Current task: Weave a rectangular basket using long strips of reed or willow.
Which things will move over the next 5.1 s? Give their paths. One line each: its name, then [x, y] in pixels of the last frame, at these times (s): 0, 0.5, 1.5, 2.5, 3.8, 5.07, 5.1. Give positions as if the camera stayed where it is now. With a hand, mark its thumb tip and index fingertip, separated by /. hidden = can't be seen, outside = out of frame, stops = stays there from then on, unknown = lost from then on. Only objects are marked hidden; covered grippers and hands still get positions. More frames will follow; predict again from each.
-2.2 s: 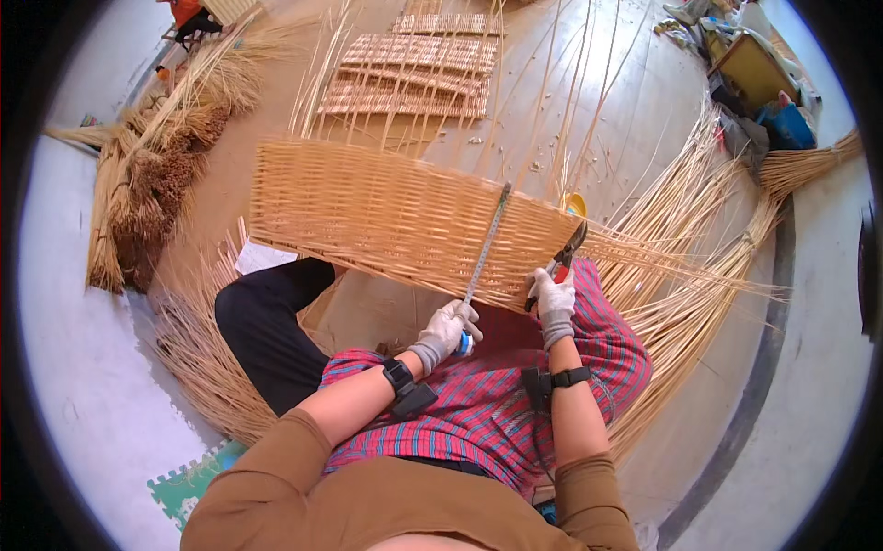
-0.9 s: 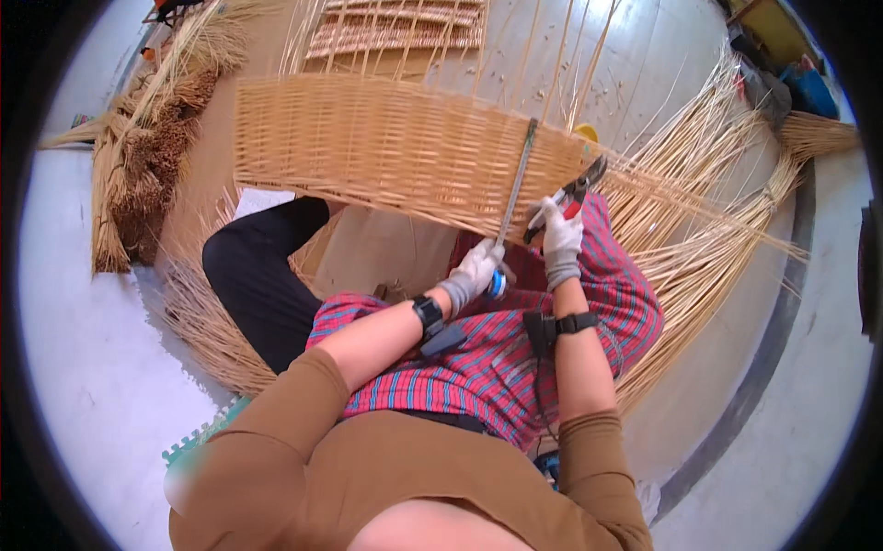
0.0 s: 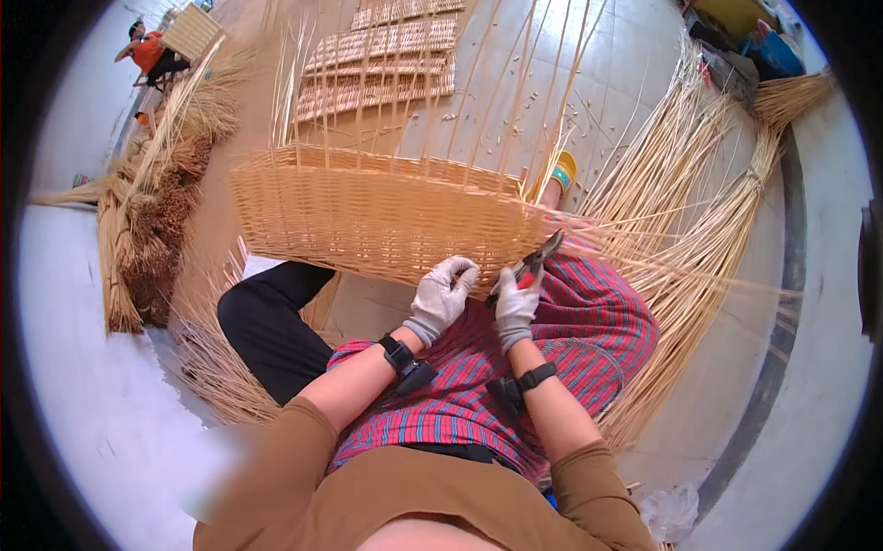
rectangular woven willow basket: [389, 220] [383, 209] [388, 198] [398, 196] [390, 212] stops
blue and white tape measure: hidden hidden hidden hidden [413, 304] [558, 220] [558, 224]
red-handled pruning shears: [533, 264] [502, 272] [533, 280] [623, 344] hidden hidden hidden
left hand: [475, 272]/[474, 268] [480, 247]/[487, 200] [413, 284]/[417, 254] [416, 282]/[416, 249] [418, 271]/[412, 263] [253, 166]/[257, 168] [255, 164]/[259, 166]
right hand: [505, 269]/[536, 256] [475, 283]/[514, 261] [508, 287]/[537, 268] [605, 340]/[624, 341] [421, 288]/[431, 277] [596, 231]/[606, 232] [595, 241]/[604, 241]

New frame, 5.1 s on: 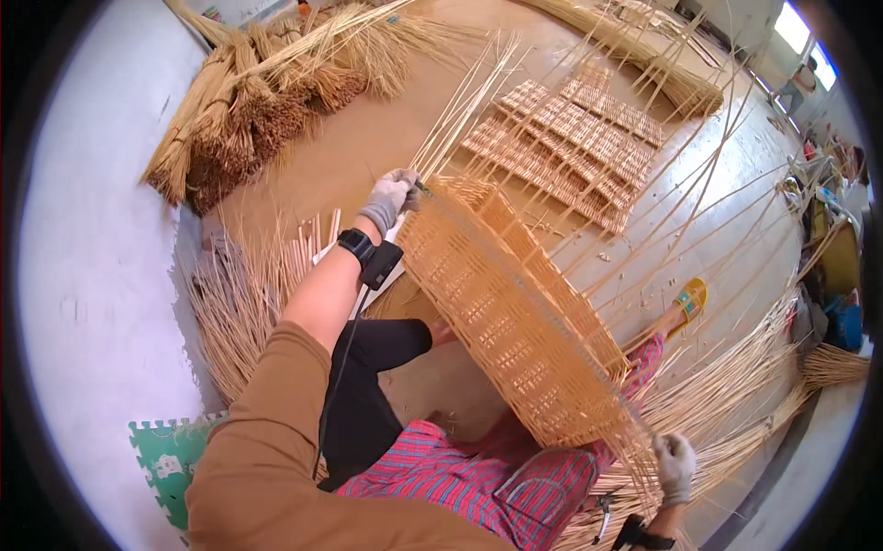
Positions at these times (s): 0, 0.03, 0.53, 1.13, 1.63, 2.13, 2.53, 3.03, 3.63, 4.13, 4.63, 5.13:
rectangular woven willow basket: [508, 314] [508, 314] [508, 314] [508, 314] [508, 314] [508, 314] [504, 303] [575, 334] [583, 335] [535, 334] [514, 403] [528, 383]
blue and white tape measure: [660, 444] [657, 446] [635, 425] [629, 428] [586, 463] [557, 467] [544, 480] [558, 484] hidden hidden [505, 524] [505, 524]
left hand: [416, 173]/[417, 177] [417, 170]/[419, 176] [395, 149]/[392, 155] [400, 151]/[397, 155] [448, 270]/[451, 261] [560, 384]/[568, 380] [596, 396]/[609, 376] [657, 390]/[679, 352] [483, 381]/[461, 306] [447, 396]/[421, 335] [460, 449]/[432, 434] [489, 449]/[484, 420]
right hand: [658, 440]/[663, 443] [652, 446]/[657, 448] [635, 417]/[639, 423] [634, 420]/[636, 426] [589, 460]/[590, 461] [559, 467]/[550, 466] [546, 481]/[544, 473] [612, 473]/[579, 448] [526, 441]/[524, 418] [554, 449]/[546, 435] [576, 506]/[611, 492] [565, 450]/[581, 447]

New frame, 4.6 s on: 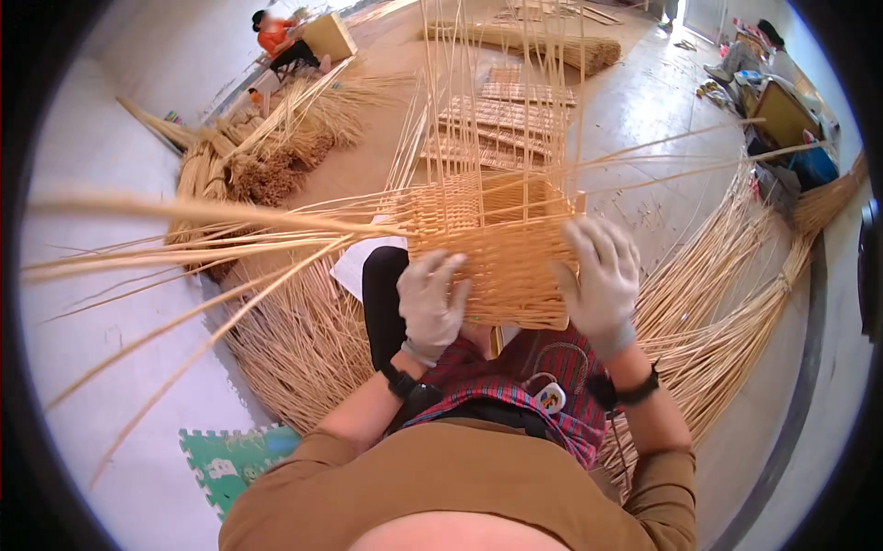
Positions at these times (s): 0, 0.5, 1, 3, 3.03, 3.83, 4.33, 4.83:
rectangular woven willow basket: [494, 251] [501, 240] [488, 231] [496, 203] [496, 203] [499, 218] stops
left hand: [463, 278]/[433, 246] [487, 281]/[470, 250] [481, 240]/[473, 244] [390, 218]/[404, 220] [398, 223]/[406, 222] [479, 230]/[460, 195] [480, 221]/[459, 206] [475, 233]/[459, 202]
right hand: [552, 262]/[565, 235] [531, 244]/[542, 240] [508, 219]/[518, 225] [498, 217]/[498, 205] [518, 222]/[521, 212] [556, 194]/[562, 189] [469, 146]/[460, 107] [597, 221]/[596, 215]

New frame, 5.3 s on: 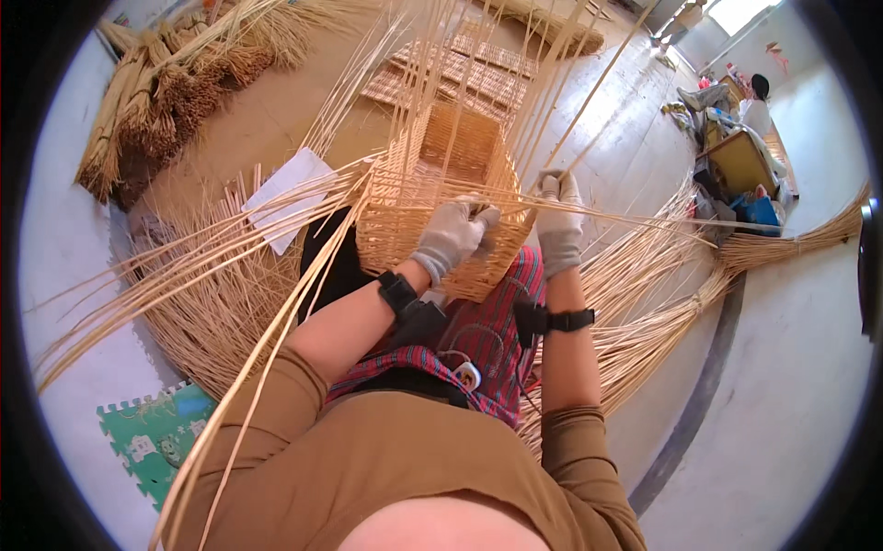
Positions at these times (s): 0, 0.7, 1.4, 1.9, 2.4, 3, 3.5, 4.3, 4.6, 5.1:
left hand: [497, 214]/[494, 218] [330, 221]/[327, 216] [376, 216]/[363, 194] [405, 206]/[385, 148] [392, 209]/[382, 175] [455, 216]/[452, 216] [463, 230]/[455, 227] [367, 250]/[358, 217] [373, 247]/[363, 216] [408, 215]/[418, 181]
right hand: [548, 187]/[545, 188] [365, 283]/[361, 271] [476, 225]/[462, 230] [470, 155]/[464, 130] [466, 132]/[515, 96] [536, 222]/[547, 207] [499, 248]/[502, 231] [426, 142]/[417, 128] [484, 183]/[468, 170] [536, 232]/[542, 210]

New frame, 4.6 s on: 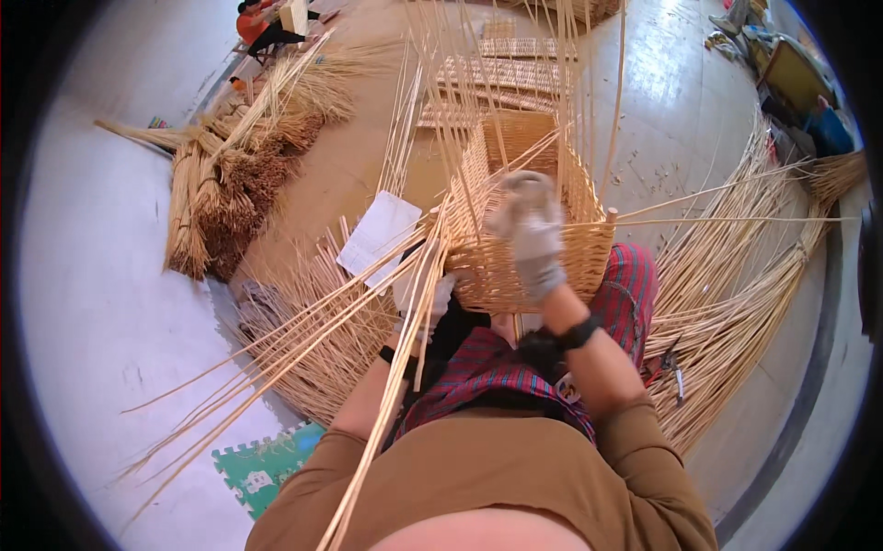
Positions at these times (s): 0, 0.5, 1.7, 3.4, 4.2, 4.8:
left hand: [454, 274]/[435, 248] [472, 239]/[472, 204] [548, 231]/[562, 213] [465, 278]/[459, 265] [472, 228]/[458, 207] [527, 223]/[527, 226]
right hand: [527, 189]/[511, 180] [601, 223]/[602, 197] [535, 256]/[516, 232] [439, 315]/[412, 290] [485, 140]/[495, 88] [587, 167]/[596, 134]

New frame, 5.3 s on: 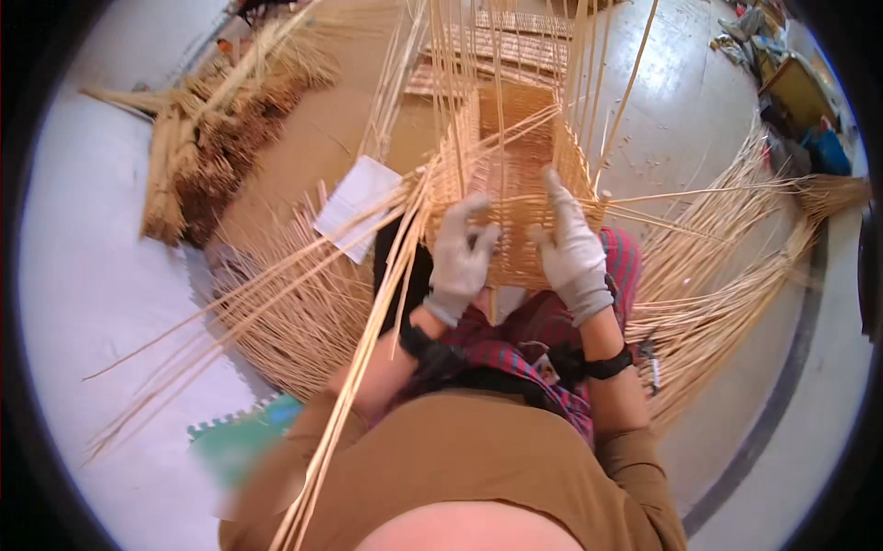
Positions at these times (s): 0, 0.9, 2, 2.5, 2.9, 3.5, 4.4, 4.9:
left hand: [490, 225]/[486, 217] [420, 227]/[411, 211] [418, 243]/[399, 208] [410, 253]/[412, 229] [405, 234]/[403, 220] [409, 237]/[413, 215] [402, 249]/[390, 237] [471, 247]/[473, 194]
right hand: [549, 237]/[555, 194] [401, 279]/[378, 264] [428, 180]/[432, 167] [394, 286]/[379, 278] [402, 247]/[369, 256] [431, 234]/[427, 213] [491, 198]/[490, 190] [551, 174]/[550, 162]

